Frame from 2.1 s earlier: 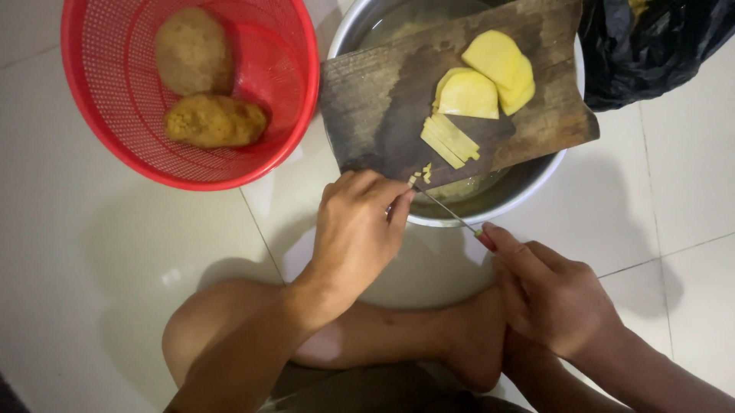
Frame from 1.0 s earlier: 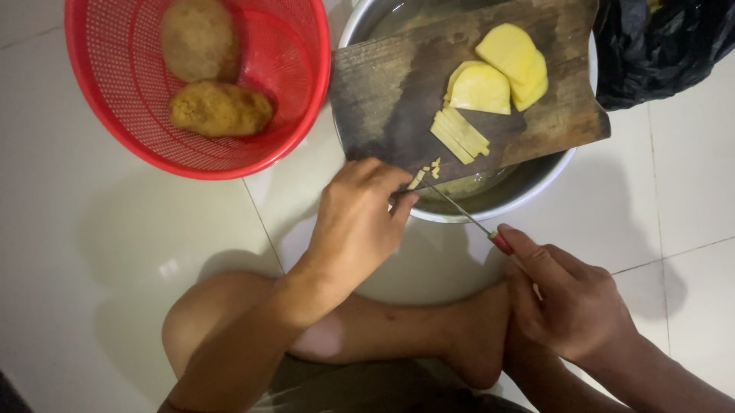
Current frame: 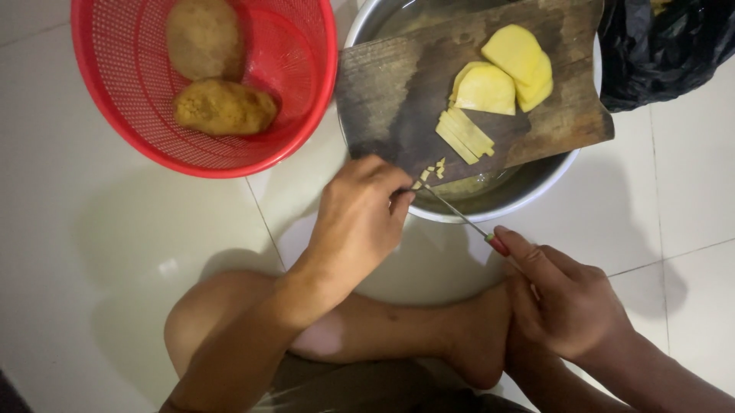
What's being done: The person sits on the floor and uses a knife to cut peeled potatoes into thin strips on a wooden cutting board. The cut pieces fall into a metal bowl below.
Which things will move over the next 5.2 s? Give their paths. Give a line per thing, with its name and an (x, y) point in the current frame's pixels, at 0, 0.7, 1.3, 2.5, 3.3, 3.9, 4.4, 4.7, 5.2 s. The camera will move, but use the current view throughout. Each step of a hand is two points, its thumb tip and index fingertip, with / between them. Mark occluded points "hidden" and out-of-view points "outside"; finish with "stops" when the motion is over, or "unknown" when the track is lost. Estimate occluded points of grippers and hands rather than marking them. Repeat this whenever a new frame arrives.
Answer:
small knife with red and white handle: (483, 234) (501, 241) (499, 207) (521, 193) (512, 230) (517, 220) (492, 225) (486, 226) (480, 226)
thin potato strip: hidden hidden hidden (449, 152) (441, 171) (441, 172) stops
left hand: (408, 195)/(408, 189) (407, 193)/(407, 180) (413, 181)/(419, 178) (431, 190)/(439, 176) (422, 205)/(447, 181) (430, 189)/(438, 175) (421, 185)/(438, 178) (416, 195)/(434, 180) (413, 191)/(433, 183)
right hand: (522, 276)/(504, 235) (542, 279)/(515, 240) (539, 230)/(519, 203) (546, 232)/(538, 188) (554, 268)/(529, 232) (558, 267)/(542, 220) (519, 264)/(514, 227) (508, 264)/(509, 226) (505, 260)/(499, 226)

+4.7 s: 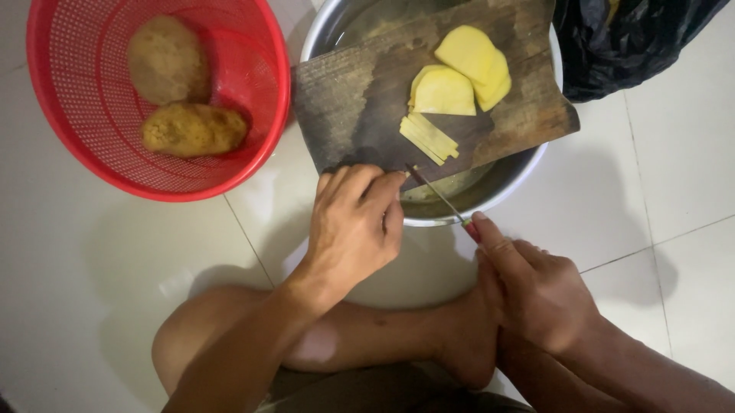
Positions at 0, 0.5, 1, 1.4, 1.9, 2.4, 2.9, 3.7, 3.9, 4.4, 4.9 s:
left hand: (387, 196)/(403, 180) (384, 193)/(403, 183) (384, 193)/(395, 190) (387, 193)/(395, 187) (390, 189)/(398, 181) (389, 192)/(393, 184) (380, 200)/(391, 194) (384, 193)/(392, 181) (383, 192)/(392, 184) (377, 198)/(389, 182) (377, 196)/(385, 190)
right hand: (488, 258)/(485, 221) (486, 255)/(475, 221) (483, 258)/(474, 225) (485, 259)/(474, 227) (483, 256)/(470, 225) stops

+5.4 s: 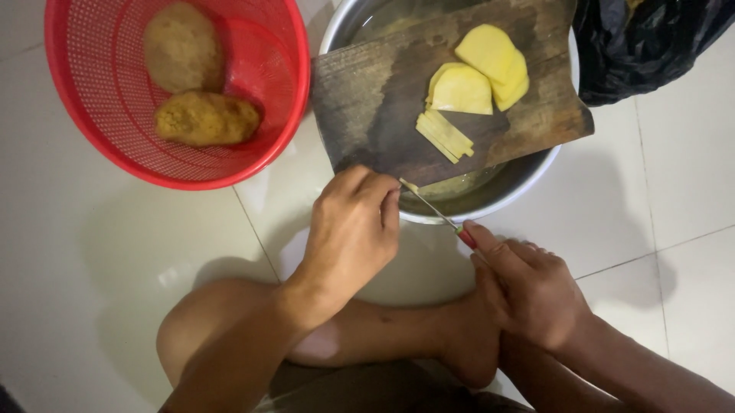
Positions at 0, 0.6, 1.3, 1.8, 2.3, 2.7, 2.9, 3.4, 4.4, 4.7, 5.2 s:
small knife with red and white handle: (456, 227) (457, 228) (457, 229) (459, 236) (495, 221) (513, 221) (511, 225) (518, 200) (506, 211) (491, 214) (482, 214)
thin potato strip: hidden hidden hidden hidden hidden hidden hidden (439, 147) (426, 176) (424, 163) (426, 164)
left hand: (388, 192)/(392, 198) (389, 193)/(393, 199) (390, 193)/(395, 193) (383, 194)/(389, 196) (394, 181)/(409, 169) (409, 214)/(451, 198) (419, 219)/(464, 194) (410, 203)/(434, 206) (406, 187)/(418, 175) (407, 187)/(422, 163) (402, 195)/(424, 166)
right hand: (482, 263)/(471, 227) (485, 260)/(473, 226) (484, 261)/(470, 228) (484, 266)/(473, 231) (534, 264)/(512, 223) (541, 242)/(531, 224) (541, 244)/(525, 230) (550, 239)/(540, 200) (534, 244)/(526, 212) (515, 256)/(510, 210) (505, 255)/(499, 213)

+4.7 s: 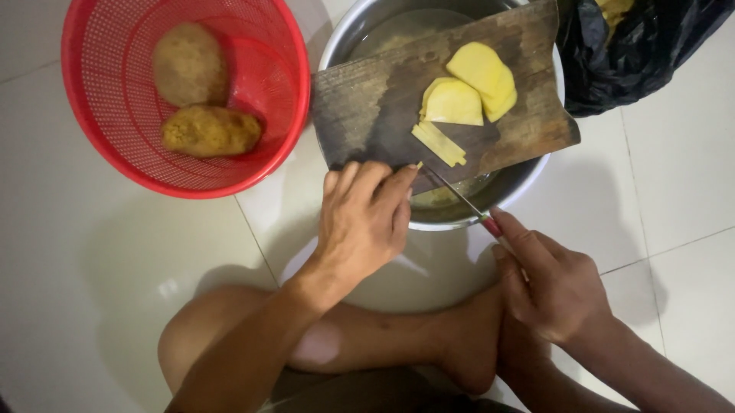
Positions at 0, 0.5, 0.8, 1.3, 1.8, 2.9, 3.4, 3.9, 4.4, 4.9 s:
small knife with red and white handle: (482, 217) (474, 217) (478, 219) (475, 218) (472, 221) (470, 226) (472, 230) (470, 228) (467, 228) (464, 229)
left hand: (401, 191)/(415, 167) (396, 198)/(417, 170) (397, 195)/(416, 175) (396, 197)/(414, 177) (399, 195)/(414, 182) (395, 194)/(408, 187) (394, 201)/(409, 188) (394, 198)/(405, 193) (395, 197)/(404, 194) (395, 196)/(401, 199)
right hand: (507, 257)/(500, 213) (496, 256)/(490, 216) (504, 258)/(494, 219) (500, 255)/(491, 218) (496, 255)/(485, 220) (499, 261)/(486, 227) (498, 266)/(488, 227) (501, 265)/(486, 230) (494, 263)/(482, 226) (498, 264)/(480, 230)

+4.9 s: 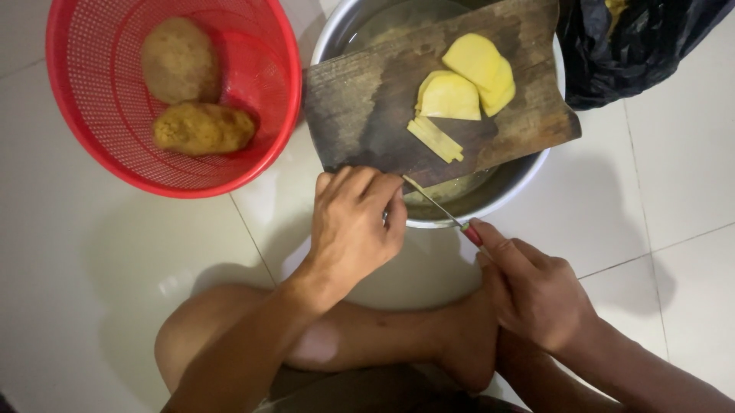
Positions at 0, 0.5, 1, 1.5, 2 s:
small knife with red and white handle: (462, 226) (462, 230) (464, 230) (458, 226) (489, 210)
left hand: (389, 194)/(396, 197) (390, 197)/(398, 188) (390, 191)/(396, 189) (390, 199)/(394, 192) (386, 192)/(399, 179)
right hand: (496, 261)/(477, 227) (491, 264)/(478, 228) (493, 267)/(479, 230) (486, 259)/(473, 225) (527, 233)/(502, 211)

